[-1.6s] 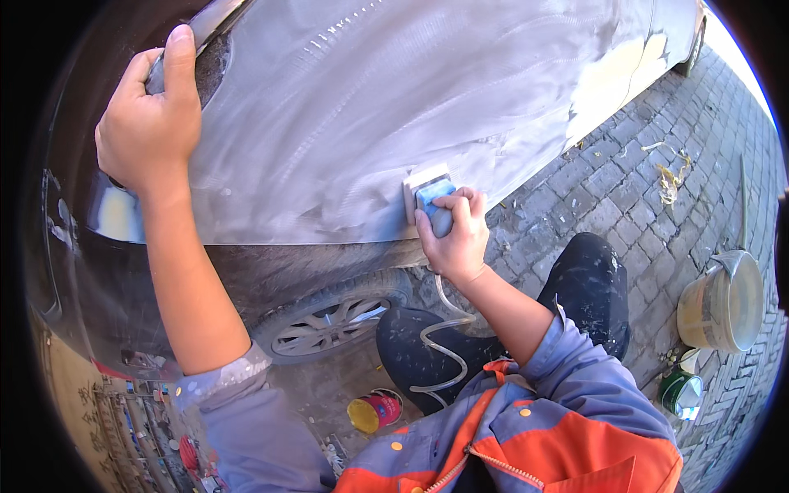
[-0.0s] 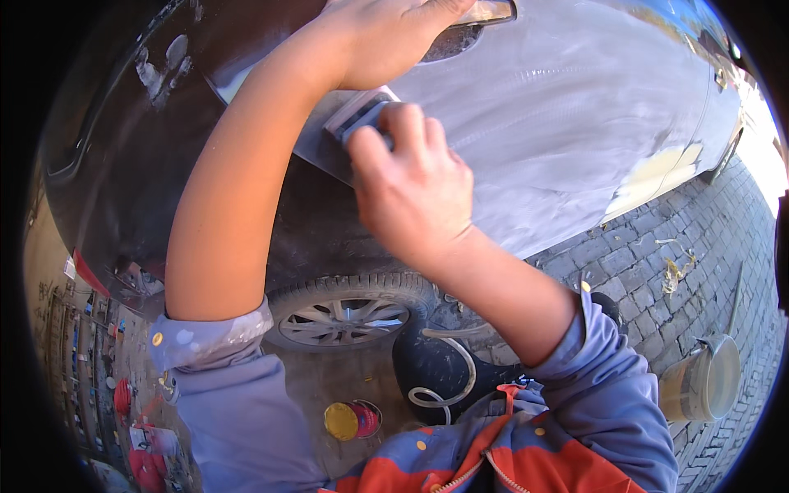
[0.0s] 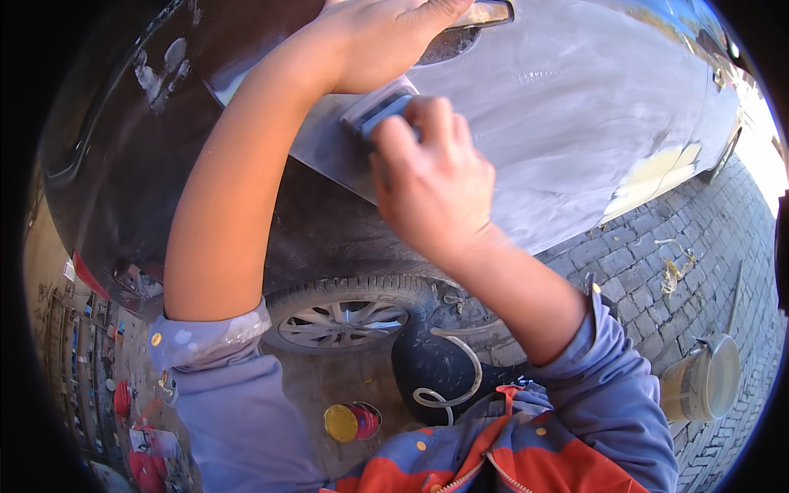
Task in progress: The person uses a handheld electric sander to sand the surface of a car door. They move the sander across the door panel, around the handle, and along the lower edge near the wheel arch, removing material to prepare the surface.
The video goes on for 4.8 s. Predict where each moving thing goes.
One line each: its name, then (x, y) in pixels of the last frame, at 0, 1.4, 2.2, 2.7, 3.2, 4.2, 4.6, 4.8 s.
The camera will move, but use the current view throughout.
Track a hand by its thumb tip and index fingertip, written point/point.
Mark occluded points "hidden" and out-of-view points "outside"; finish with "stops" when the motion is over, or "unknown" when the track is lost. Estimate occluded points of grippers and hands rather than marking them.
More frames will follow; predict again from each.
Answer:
blue handheld sander with hose: (386, 113) (619, 64) (656, 69) (679, 74) (704, 102) (699, 91) (693, 85) (700, 86)
left hand: outside/(506, 8) (448, 38)/(425, 7) (448, 40)/(405, 17) (339, 23)/(321, 38) (251, 60)/(228, 76) (245, 58)/(232, 78) (251, 52)/(241, 71) (253, 52)/(243, 74)
right hand: (392, 155)/(395, 142) (605, 56)/(624, 52) (651, 60)/(666, 60) (679, 71)/(687, 67) (700, 97)/(706, 98) (699, 93)/(704, 91) (696, 88)/(700, 84) (701, 84)/(706, 81)

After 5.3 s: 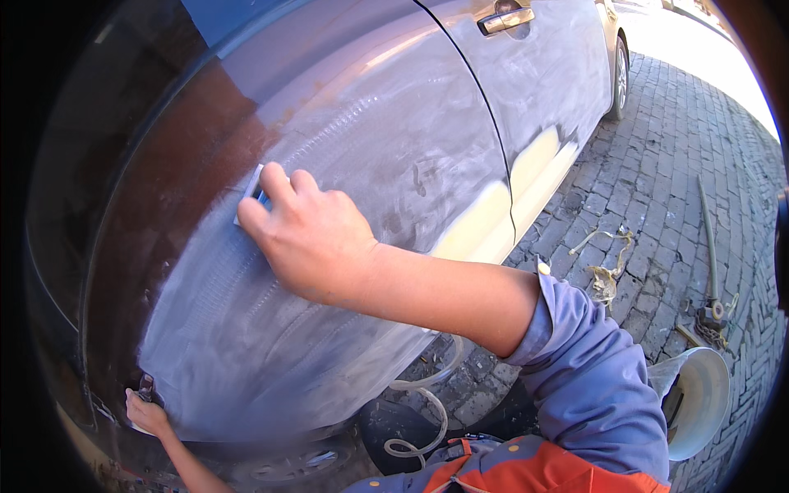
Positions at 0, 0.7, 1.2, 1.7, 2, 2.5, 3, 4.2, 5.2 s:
blue handheld sander with hose: (259, 197) (316, 181) (498, 135) (391, 222) (417, 210) (425, 195) (504, 162) (490, 213) (386, 324)
left hand: (129, 394)/(126, 388) (127, 395)/(124, 390) (126, 394)/(126, 391) (123, 392)/(122, 388) (123, 392)/(122, 389) (121, 390)/(121, 388) (120, 391)/(120, 389) (116, 389)/(116, 388) (113, 386)/(115, 386)
right hand: (282, 227)/(273, 206) (332, 210)/(334, 186) (485, 135)/(504, 123) (392, 247)/(405, 228) (414, 224)/(431, 204) (421, 208)/(441, 189) (496, 164)/(514, 155) (489, 213)/(504, 211) (380, 338)/(396, 326)

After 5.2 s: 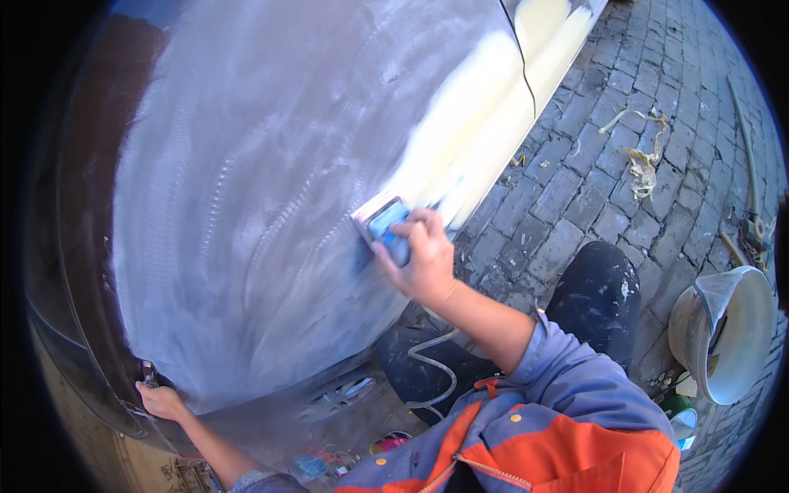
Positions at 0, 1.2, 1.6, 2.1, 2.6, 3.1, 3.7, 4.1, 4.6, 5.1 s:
blue handheld sander with hose: (387, 226) (432, 256) (433, 259) (440, 247) (445, 249) (449, 249) (444, 263) (431, 292) (470, 232) (412, 301)
left hand: (135, 382)/(141, 380) (132, 380)/(132, 376) (130, 381)/(129, 377) (130, 382)/(129, 376) (129, 381)/(127, 376) (125, 382)/(127, 380) (121, 374)/(118, 370) (116, 379)/(117, 377) (108, 367)/(113, 371) (126, 345)/(110, 343)
right hand: (383, 245)/(400, 227) (431, 254)/(451, 251) (428, 258)/(449, 254) (435, 247)/(456, 243) (445, 248)/(461, 248) (452, 244)/(460, 247) (454, 253)/(460, 259) (439, 279)/(439, 287) (476, 225)/(479, 232) (417, 295)/(427, 297)

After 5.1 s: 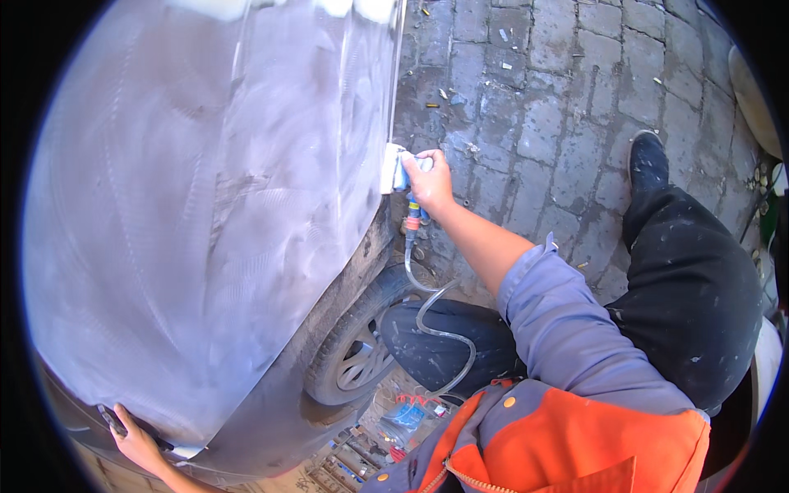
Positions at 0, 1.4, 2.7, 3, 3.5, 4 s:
blue handheld sander with hose: (402, 170) (405, 188) (404, 121) (396, 118) (398, 50) (389, 141)
left hand: (115, 405)/(112, 412) (101, 417)/(100, 413) (110, 404)/(100, 417) (150, 303)/(89, 301) (145, 306)/(87, 305) (143, 312)/(84, 318)
right hand: (403, 158)/(420, 158) (398, 184)/(416, 182) (401, 112)/(420, 111) (395, 108)/(412, 107) (401, 38)/(407, 49) (389, 121)/(395, 131)

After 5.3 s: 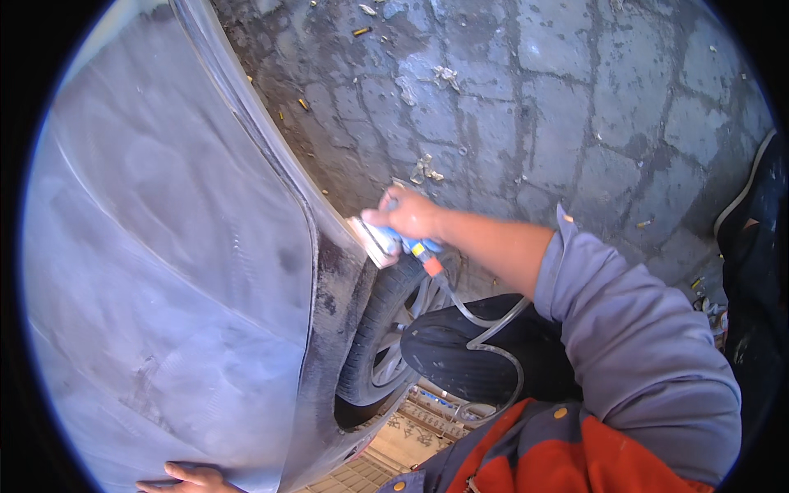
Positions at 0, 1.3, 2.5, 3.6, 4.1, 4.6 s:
blue handheld sander with hose: (382, 237) (295, 120) (373, 235) (384, 250) (393, 241) (391, 257)
right hand: (359, 215)/(379, 214) (279, 99)/(305, 97) (357, 214)/(377, 215) (367, 230)/(386, 231) (389, 234)/(411, 214) (377, 236)/(388, 249)

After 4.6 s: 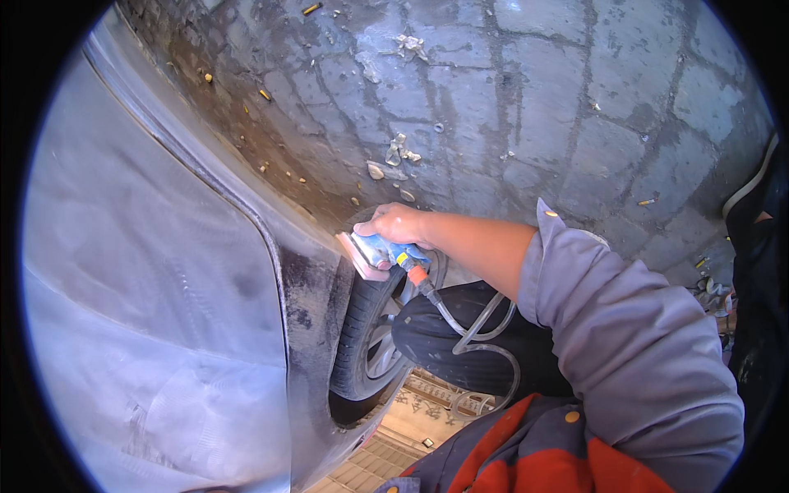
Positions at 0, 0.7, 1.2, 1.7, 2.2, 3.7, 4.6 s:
blue handheld sander with hose: (371, 250) (388, 202) (321, 185) (336, 230) (355, 267) (368, 232) (368, 292)
right hand: (354, 229)/(368, 240) (387, 179)/(381, 191) (313, 184)/(329, 160) (336, 239)/(350, 205) (351, 263)/(370, 235) (361, 233)/(382, 212) (364, 293)/(385, 272)

